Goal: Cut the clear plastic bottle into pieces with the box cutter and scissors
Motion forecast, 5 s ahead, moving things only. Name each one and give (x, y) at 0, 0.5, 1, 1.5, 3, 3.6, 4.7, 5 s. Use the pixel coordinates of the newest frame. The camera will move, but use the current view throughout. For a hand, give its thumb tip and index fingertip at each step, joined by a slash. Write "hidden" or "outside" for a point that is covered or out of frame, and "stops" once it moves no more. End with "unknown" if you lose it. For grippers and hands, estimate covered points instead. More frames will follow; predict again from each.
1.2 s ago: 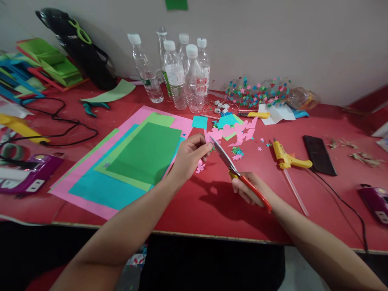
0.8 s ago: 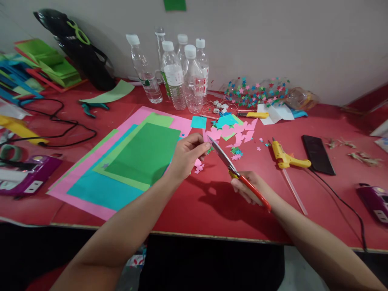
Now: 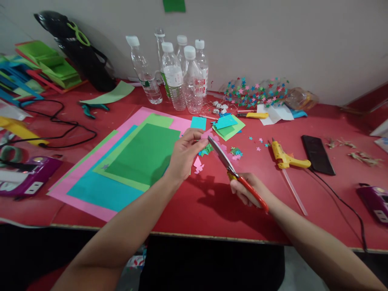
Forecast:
scissors with red and yellow handles: (236, 175) (236, 176) (238, 166) (241, 152) (256, 149) (247, 167) stops
pink paper with star cutouts: (222, 149) (222, 149) (222, 149) (203, 163) (207, 164) stops
small pink paper piece: (205, 136) (208, 139) (206, 134) hidden (226, 139) (220, 140) stops
left hand: (208, 141)/(206, 142) (211, 144)/(209, 148) (211, 139)/(205, 144) (208, 148)/(203, 148) (229, 140)/(223, 144) (219, 142)/(218, 146) (221, 142)/(220, 147) (223, 141)/(220, 145)
right hand: (225, 183)/(236, 193) (226, 180)/(234, 192) (225, 170)/(237, 187) (228, 155)/(239, 166) (244, 154)/(252, 162) (237, 171)/(254, 179) (234, 173)/(250, 183) (235, 172)/(248, 182)

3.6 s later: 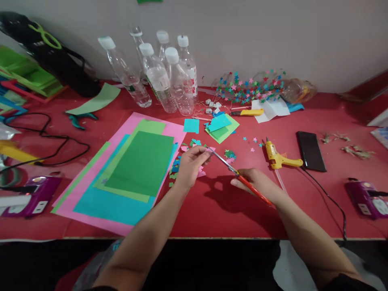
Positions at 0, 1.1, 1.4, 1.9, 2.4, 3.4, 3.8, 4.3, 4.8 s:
right hand: (228, 182)/(246, 185) (225, 183)/(242, 190) (226, 182)/(240, 188) (226, 181)/(240, 189) (225, 182)/(238, 189) (225, 182)/(239, 187) (225, 182)/(237, 190) stops

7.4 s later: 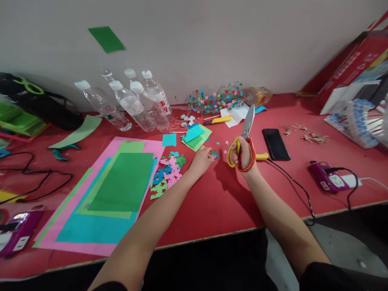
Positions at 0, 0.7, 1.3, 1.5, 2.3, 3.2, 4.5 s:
scissors with red and yellow handles: (244, 140) (238, 142) (207, 165) (209, 162) (210, 158) (205, 164) (204, 163)
pink paper with star cutouts: (173, 173) (173, 173) (173, 173) (173, 173) (168, 181) (134, 283) hidden
bunch of green and blue paper scraps: (160, 178) (160, 178) (160, 178) (160, 178) (161, 181) (139, 250) outside
left hand: (211, 157)/(214, 153) (210, 166)/(213, 156) (153, 185)/(145, 173) (147, 195)/(139, 177) (171, 161)/(171, 150) (150, 245)/(166, 225) (129, 248)/(126, 254)
right hand: (239, 136)/(235, 148) (231, 139)/(230, 151) (199, 173)/(217, 171) (200, 169)/(219, 168) (201, 164)/(216, 167) (200, 170)/(213, 170) (201, 171)/(213, 170)

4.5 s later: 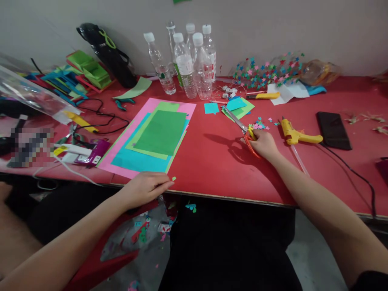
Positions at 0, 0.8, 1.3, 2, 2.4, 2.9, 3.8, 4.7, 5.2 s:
scissors with red and yellow handles: (246, 132) (244, 133) (237, 136) (236, 148) (240, 148) (240, 144) (240, 141) (247, 128) (273, 109)
small blue paper strip: (235, 104) (235, 104) (235, 104) (235, 104) (233, 102) (237, 95) stops
clear plastic bottle without label: (202, 70) (202, 70) (202, 70) (202, 70) (202, 70) (202, 70) (202, 70) (198, 79) (212, 115)
white bottle cap: (198, 38) (198, 38) (198, 38) (198, 38) (198, 38) (198, 38) (198, 38) (191, 35) (222, 59)
left hand: (174, 183)/(168, 189) (183, 156)/(180, 142) (182, 145)/(178, 134) (233, 128)/(236, 122) (229, 127)/(231, 122) (213, 122)/(222, 118) (212, 113)/(213, 107) (209, 57)/(193, 42) (231, 83)/(224, 76)
right hand: (241, 139)/(254, 141) (240, 139)/(248, 142) (237, 142)/(242, 143) (241, 157)/(240, 151) (244, 156)/(243, 150) (245, 152)/(243, 145) (245, 149)/(245, 145) (249, 138)/(249, 133) (285, 119)/(281, 112)

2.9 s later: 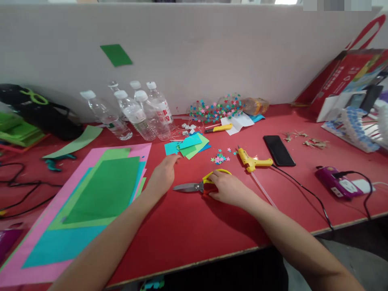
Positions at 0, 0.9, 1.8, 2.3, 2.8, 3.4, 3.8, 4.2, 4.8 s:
scissors with red and yellow handles: (203, 186) (204, 181) (206, 168) (227, 143) (225, 138) stops
clear plastic bottle without label: (155, 119) (155, 119) (146, 130) (160, 172) (161, 178) (169, 186) (175, 192) (174, 195) (167, 204)
white bottle cap: (141, 95) (141, 95) (125, 98) (153, 124) (173, 135) (199, 148) (198, 156) (202, 157) (194, 181)
left hand: (172, 167)/(182, 159) (166, 161)/(168, 154) (152, 111)/(132, 100) (171, 140)/(165, 132) (181, 150)/(181, 142) (199, 161)/(198, 156) (201, 176)/(197, 176) (202, 170)/(200, 172) (183, 212)/(191, 204)
right hand: (211, 192)/(208, 183) (211, 187)/(211, 182) (212, 176)/(211, 170) (238, 150)/(234, 143) (236, 139)/(230, 134) (188, 146)/(208, 155) (191, 157)/(211, 162) (193, 154)/(210, 164) (184, 195)/(189, 183)

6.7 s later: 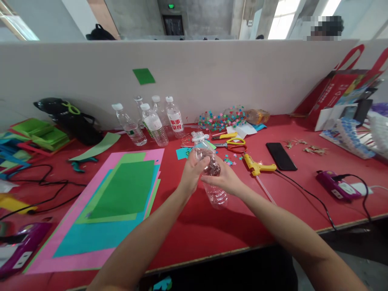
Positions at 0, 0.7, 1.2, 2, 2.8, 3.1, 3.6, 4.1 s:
clear plastic bottle without label: (210, 172) (209, 172) (208, 182) (204, 178) (196, 173) (196, 174) (193, 176) (198, 173)
yellow box cutter: (226, 136) (226, 136) (226, 136) (226, 136) (223, 135) (223, 129) (215, 180) (214, 184)
left hand: (210, 156)/(207, 150) (208, 160)/(204, 151) (212, 166)/(208, 156) (200, 197)/(196, 174) (192, 188)/(184, 173) (190, 190)/(184, 171) (187, 190)/(181, 168) (192, 191)/(187, 170)
right hand: (200, 177)/(201, 157) (214, 169)/(206, 165) (213, 171)/(212, 159) (205, 185)/(191, 179) (223, 137)/(222, 136) (222, 131)/(221, 127) (210, 184)/(215, 185) (214, 187)/(213, 188)

